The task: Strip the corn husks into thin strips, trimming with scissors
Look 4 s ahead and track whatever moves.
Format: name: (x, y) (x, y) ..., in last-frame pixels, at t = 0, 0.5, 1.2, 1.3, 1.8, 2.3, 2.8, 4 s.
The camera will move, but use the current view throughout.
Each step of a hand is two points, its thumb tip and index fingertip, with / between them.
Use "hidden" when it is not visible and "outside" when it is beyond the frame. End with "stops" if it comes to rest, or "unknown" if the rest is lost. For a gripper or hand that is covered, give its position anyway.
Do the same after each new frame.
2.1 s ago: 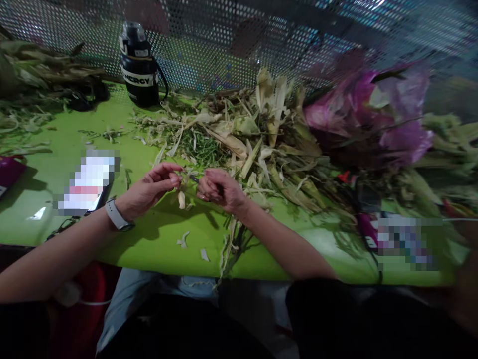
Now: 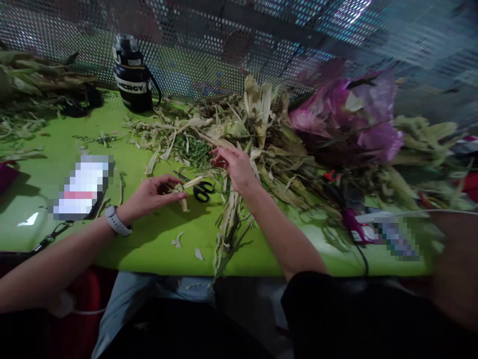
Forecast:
small knotted corn husk piece: (184, 188) (180, 187) (180, 186) (180, 186) (181, 191) (180, 197) (181, 201) (179, 203)
left hand: (184, 198)/(183, 188) (182, 193)/(177, 179) (181, 194)/(179, 184) (181, 194)/(178, 185) (181, 197)/(182, 185) (180, 198)/(182, 189) (180, 202)/(185, 198) (183, 207)/(187, 204)
right hand: (216, 146)/(217, 159) (181, 187)/(187, 188) (186, 189)/(184, 184) (185, 191)/(181, 185) (190, 198)/(180, 183) (190, 199)/(186, 196) (189, 204)/(192, 204) (190, 201)/(195, 207)

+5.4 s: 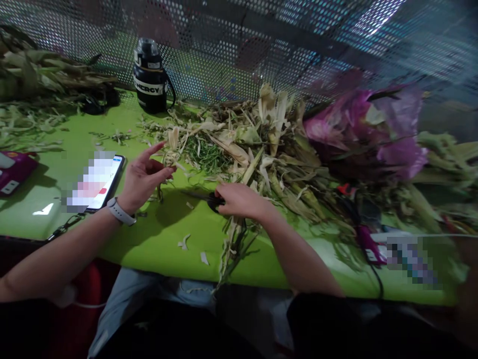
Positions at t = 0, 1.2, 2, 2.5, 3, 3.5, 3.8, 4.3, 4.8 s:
black scissors: (209, 198) (205, 184) (203, 183) (204, 177) (204, 185) (203, 184) (218, 167) (206, 178) (211, 174)
small knotted corn husk piece: (169, 160) (172, 162) (172, 164) (173, 165) (172, 165) (174, 169) (175, 169) (190, 184) (192, 185)
left hand: (175, 172)/(165, 144) (178, 176)/(170, 161) (179, 177)/(169, 162) (179, 177)/(171, 163) (179, 179)/(171, 164) (180, 180)/(173, 166) (181, 180)/(174, 164) (191, 194)/(188, 171) (183, 174)/(185, 169)
right hand: (222, 206)/(218, 201) (207, 187)/(206, 199) (208, 182)/(203, 200) (208, 180)/(208, 193) (211, 186)/(206, 201) (206, 190)/(210, 200) (207, 182)/(213, 180) (194, 191)/(207, 176) (197, 194)/(209, 179)

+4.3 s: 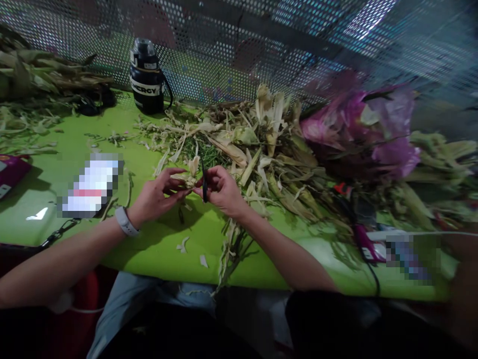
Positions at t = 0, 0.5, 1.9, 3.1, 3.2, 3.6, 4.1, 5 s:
black scissors: (204, 179) (210, 176) (216, 167) (216, 187) (212, 186) (209, 189) (206, 187) (204, 186)
small knotted corn husk piece: (188, 185) (191, 187) (194, 188) (172, 171) (176, 173) (182, 177) (177, 175) (176, 175)
left hand: (189, 196)/(186, 173) (181, 176)/(183, 171) (195, 196)/(196, 196) (176, 172)/(177, 171) (178, 175)/(181, 175) (183, 180)/(184, 181) (179, 176)/(180, 180) (177, 175)/(177, 178)
right hand: (192, 193)/(205, 178) (195, 196)/(208, 181) (200, 183)/(216, 168) (210, 201)/(214, 191) (208, 203)/(212, 192) (204, 206)/(210, 195) (198, 201)/(211, 195) (194, 198)/(210, 195)

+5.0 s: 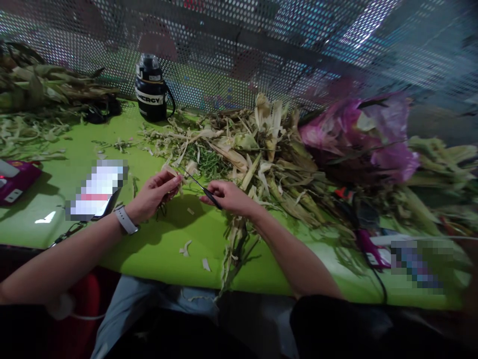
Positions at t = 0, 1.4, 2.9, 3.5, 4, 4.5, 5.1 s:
black scissors: (206, 190) (210, 199) (215, 210) (212, 210) stops
small knotted corn husk piece: (179, 179) (187, 193) (184, 189) (186, 191) (187, 195) stops
left hand: (181, 180)/(180, 183) (191, 197)/(191, 204) (181, 182)/(178, 187) (183, 182)/(180, 188) (186, 188)/(182, 193) stops
right hand: (197, 202)/(212, 199) (206, 215)/(216, 206) (211, 225)/(219, 216) stops

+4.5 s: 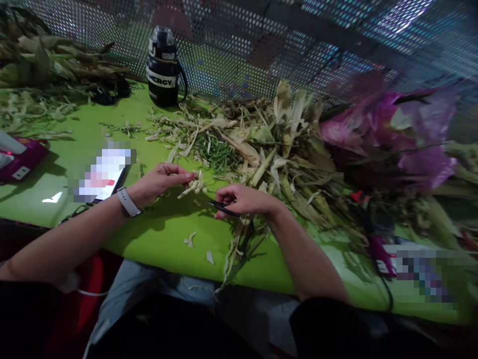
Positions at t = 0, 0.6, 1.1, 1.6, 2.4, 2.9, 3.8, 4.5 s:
black scissors: (217, 203) (217, 204) (215, 205) (209, 194) (206, 197) stops
small knotted corn husk piece: (196, 184) (195, 187) (198, 161) (192, 169) (206, 169) (193, 179) (193, 174) (194, 167)
left hand: (196, 178)/(190, 182) (197, 179)/(191, 184) (189, 166)/(192, 157) (190, 170)/(194, 155) (195, 182)/(199, 169) (197, 188)/(201, 187) (190, 170)/(194, 175) (195, 176)/(197, 171)
right hand: (214, 219)/(222, 210) (216, 219)/(224, 210) (217, 214)/(218, 209) (211, 205)/(213, 194) (215, 168)/(212, 162) (195, 174)/(198, 175) (197, 178)/(198, 177) (202, 165)/(204, 168)

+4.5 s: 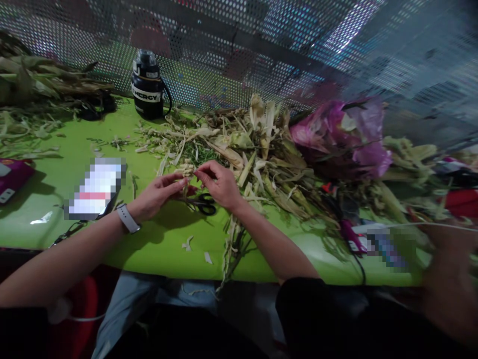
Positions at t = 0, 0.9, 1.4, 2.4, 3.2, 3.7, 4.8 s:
small knotted corn husk piece: (187, 176) (216, 149) (192, 174) hidden hidden hidden hidden
left hand: (189, 183)/(190, 179) (195, 209)/(197, 211) (191, 214)/(194, 218) (194, 210)/(197, 213) (194, 208)/(196, 211) (194, 210)/(195, 213) (191, 194)/(194, 194)
right hand: (195, 173)/(196, 175) (226, 147)/(226, 152) (200, 169)/(202, 172) (223, 162)/(221, 165) (239, 158)/(236, 159) (241, 155)/(242, 159) unknown

